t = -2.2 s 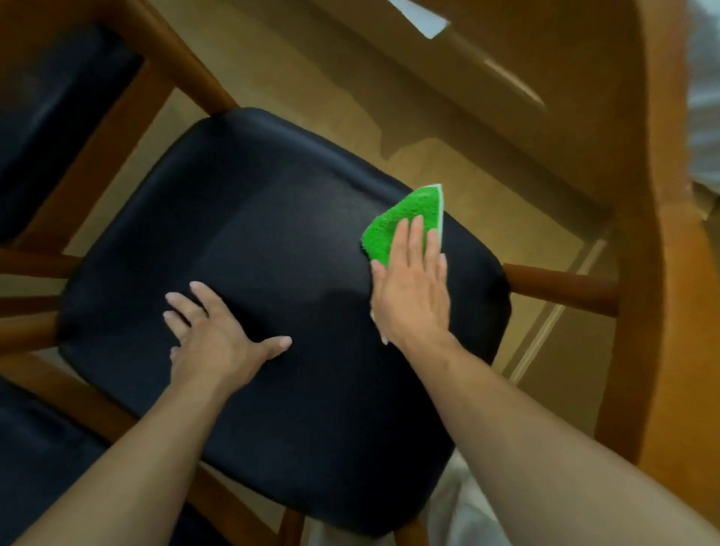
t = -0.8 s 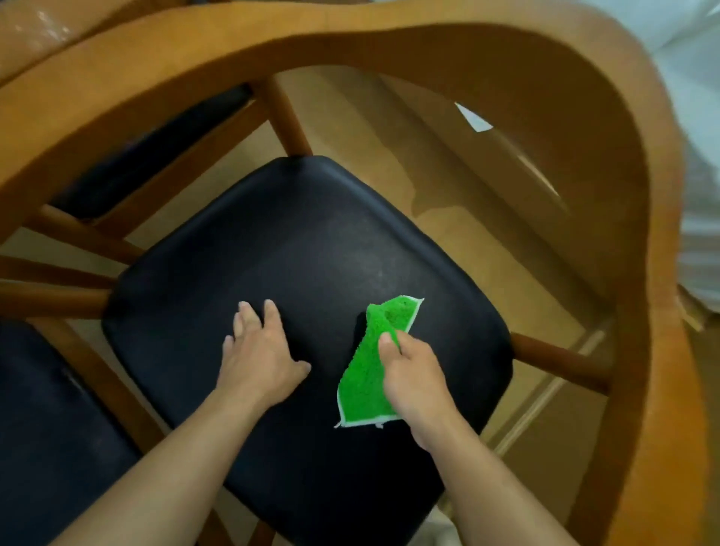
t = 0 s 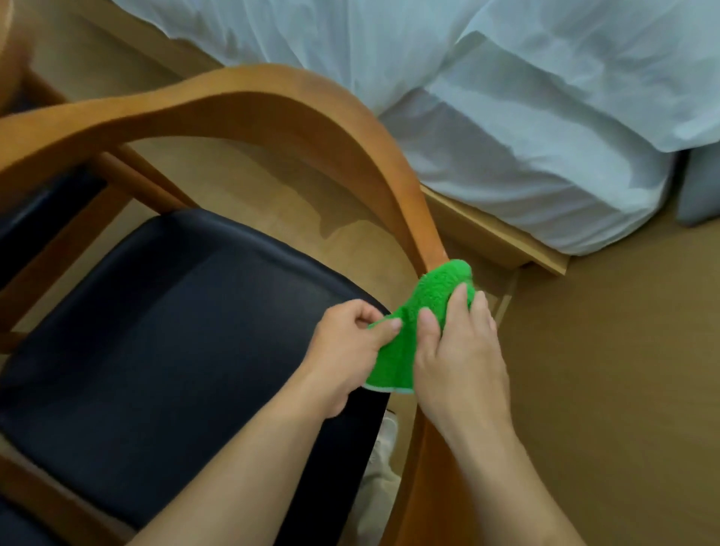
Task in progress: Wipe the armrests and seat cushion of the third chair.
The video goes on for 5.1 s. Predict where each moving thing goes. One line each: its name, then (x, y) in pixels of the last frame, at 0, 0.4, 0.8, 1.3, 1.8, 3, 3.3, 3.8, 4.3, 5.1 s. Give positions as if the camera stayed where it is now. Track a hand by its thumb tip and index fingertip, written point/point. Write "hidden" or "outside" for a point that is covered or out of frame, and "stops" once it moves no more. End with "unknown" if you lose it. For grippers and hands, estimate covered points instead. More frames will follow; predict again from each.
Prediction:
green cleaning cloth with white trim: (422, 324) (400, 276) (372, 194) (324, 108) (321, 102) (14, 112) outside outside outside outside
left hand: (402, 320)/(390, 332) (377, 303)/(368, 286) (330, 226)/(331, 212) (370, 142)/(357, 111) (362, 80)/(358, 102) (107, 77)/(34, 133) (28, 83)/outside outside outside outside
right hand: (431, 304)/(462, 274) (411, 221)/(430, 232) (360, 138)/(387, 160) (289, 61)/(319, 106) (300, 71)/(328, 115) outside outside outside outside outside

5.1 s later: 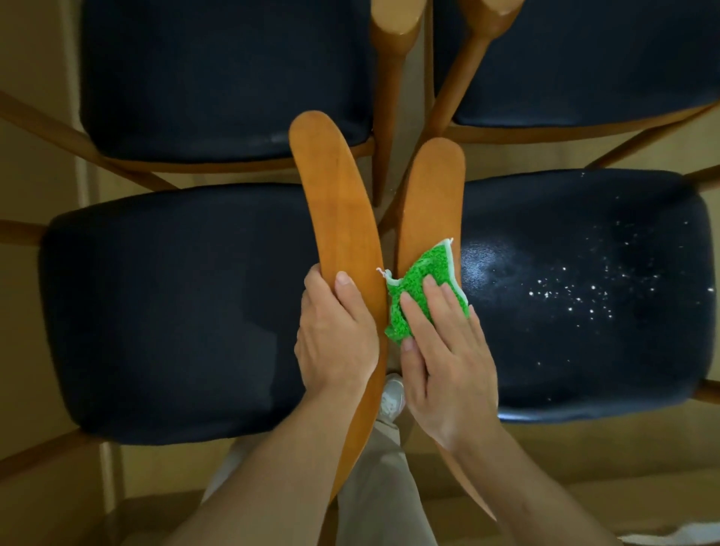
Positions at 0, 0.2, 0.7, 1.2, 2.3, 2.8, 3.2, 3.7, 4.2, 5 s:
green cleaning cloth with white trim: (424, 290) (416, 258) (420, 280) (422, 279) (368, 385) (366, 380) (377, 340) (457, 407) outside (503, 498)
left hand: (343, 272)/(330, 266) (331, 273)/(321, 267) (331, 272)/(321, 270) (330, 270)/(319, 269) (325, 274)/(325, 288) (327, 270)/(326, 285) (325, 266)/(325, 289) (376, 303)/(342, 247) (487, 378)/(447, 304) (478, 367)/(451, 308)
right hand: (410, 330)/(405, 295) (399, 293)/(389, 263) (385, 310)/(383, 288) (395, 319)/(394, 277) (370, 387)/(379, 346) (377, 362)/(351, 369) (383, 356)/(377, 315) (413, 411)/(441, 366) (556, 542)/(563, 521) (546, 452)/(518, 457)

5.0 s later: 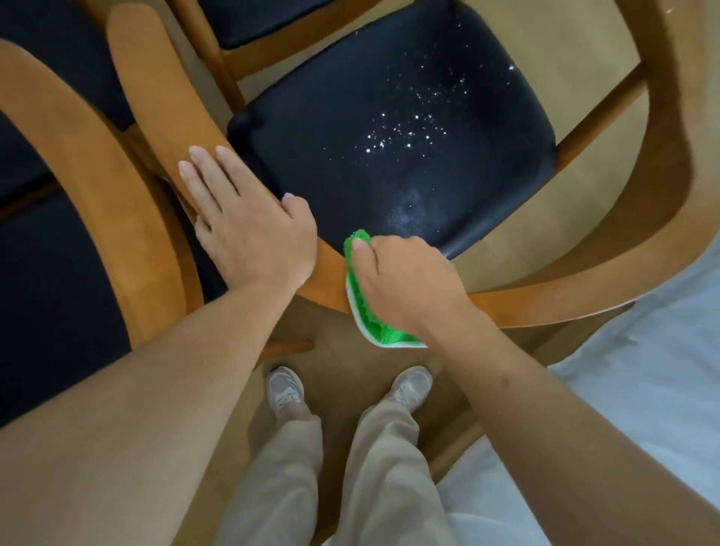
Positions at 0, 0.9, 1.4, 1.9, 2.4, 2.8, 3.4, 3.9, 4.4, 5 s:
green cleaning cloth with white trim: (377, 298) (458, 291) (488, 298) (557, 277) (500, 299) (583, 253) (554, 276) (647, 138) (707, 141) outside
left hand: (283, 193)/(214, 147) (278, 195)/(214, 150) (280, 202)/(217, 150) (279, 207)/(217, 151) (281, 211)/(217, 156) (282, 208)/(221, 149) (450, 258)/(426, 246) (571, 223)/(569, 265) (623, 190)/(582, 207) outside/(692, 184)
right hand: (378, 227)/(373, 256) (402, 281)/(428, 302) (445, 310)/(441, 288) (527, 284)/(541, 276) (468, 308)/(465, 294) (548, 254)/(561, 262) (528, 285)/(547, 289) (634, 132)/(603, 132) (687, 160)/(711, 130) outside

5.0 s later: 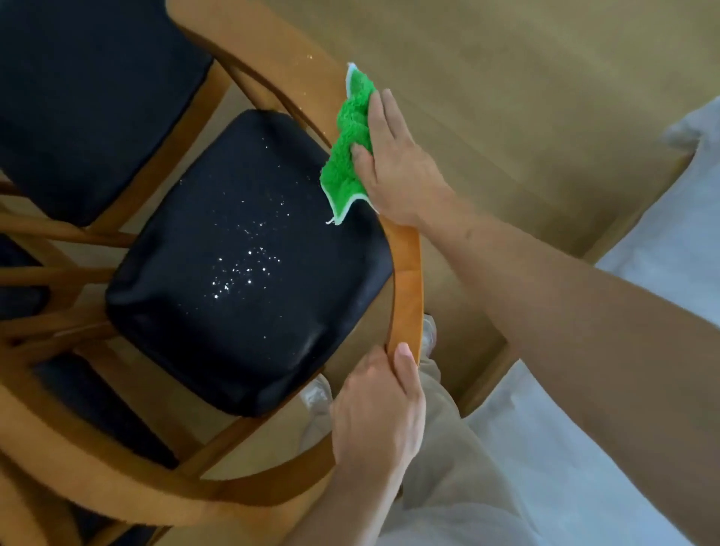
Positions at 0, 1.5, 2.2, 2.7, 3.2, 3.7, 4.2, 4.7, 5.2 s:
green cleaning cloth with white trim: (352, 146) (261, 61) (207, 35) (330, 149) (203, 36) (243, 113) (229, 192) (273, 283) (189, 236)
left hand: (405, 345)/(406, 368) (407, 270)/(392, 289) (419, 193)/(379, 211) (401, 192)/(388, 209) (417, 194)/(380, 214) (432, 196)/(394, 217) (297, 258)/(293, 266) (247, 312)/(180, 357) (246, 312)/(181, 356)
right hand: (354, 145)/(378, 96) (266, 89)/(254, 35) (209, 56)/outside (342, 178)/(317, 126) (206, 56)/(170, 10) (209, 96)/(244, 122) (210, 195)/(208, 179) (290, 305)/(264, 296) (182, 238)/(159, 221)

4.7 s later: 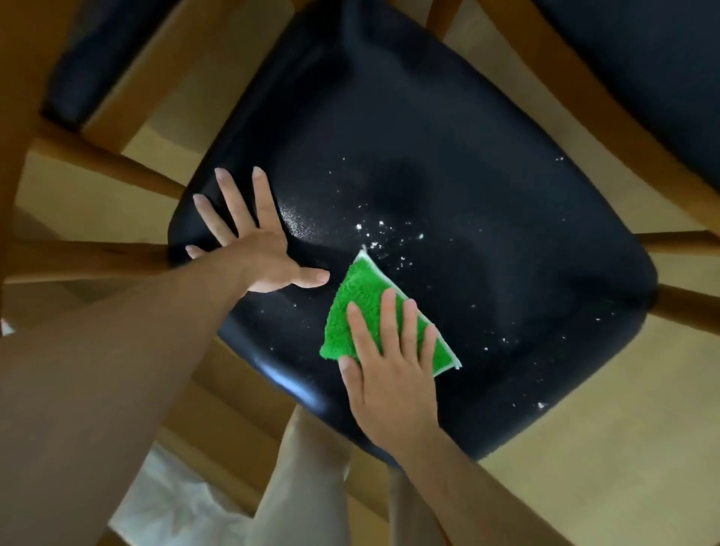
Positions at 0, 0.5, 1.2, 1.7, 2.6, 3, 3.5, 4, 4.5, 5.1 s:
green cleaning cloth with white trim: (380, 321) (463, 171) (431, 257) (455, 221) (421, 232) (399, 217) (398, 219) (384, 249) (514, 207) (496, 188)
right hand: (347, 353)/(359, 303) (461, 165)/(494, 116) (453, 255)/(416, 188) (407, 210)/(416, 165) (379, 236)/(367, 191) (350, 221)/(353, 172) (353, 223)/(342, 177) (337, 260)/(329, 214) (512, 141)/(547, 118) (483, 140)/(507, 105)

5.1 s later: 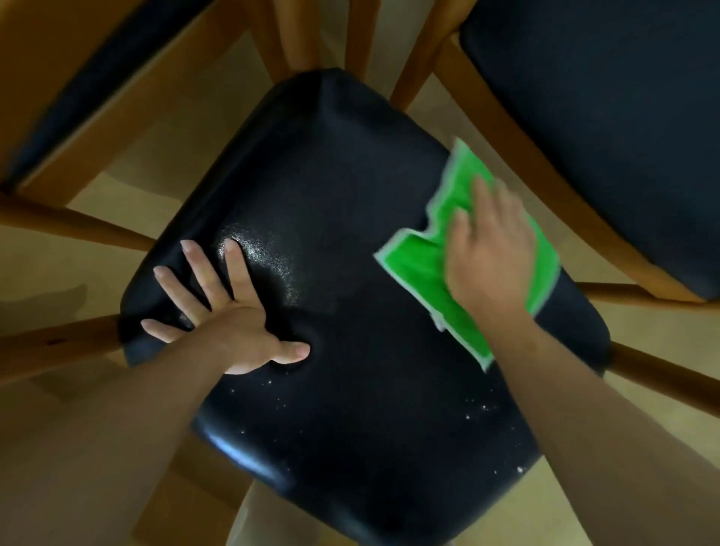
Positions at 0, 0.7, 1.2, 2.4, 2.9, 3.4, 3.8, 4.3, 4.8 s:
green cleaning cloth with white trim: (470, 257) (335, 186) (472, 235) (225, 263) (293, 414) (297, 241) (299, 421) (544, 332) (445, 455)
left hand: (318, 359)/(222, 241) (311, 357)/(219, 247) (310, 351)/(218, 239) (70, 331)/(125, 335) (89, 321)/(164, 339) (97, 309)/(143, 315) (242, 344)/(250, 402) (421, 320)/(422, 348) (377, 374)/(371, 415)
right hand: (458, 214)/(477, 180) (275, 170)/(296, 113) (467, 179)/(492, 155) (151, 276)/(160, 220) (254, 457)/(221, 415) (243, 247)/(253, 189) (259, 483)/(235, 433) (539, 314)/(562, 281) (419, 433)/(470, 419)

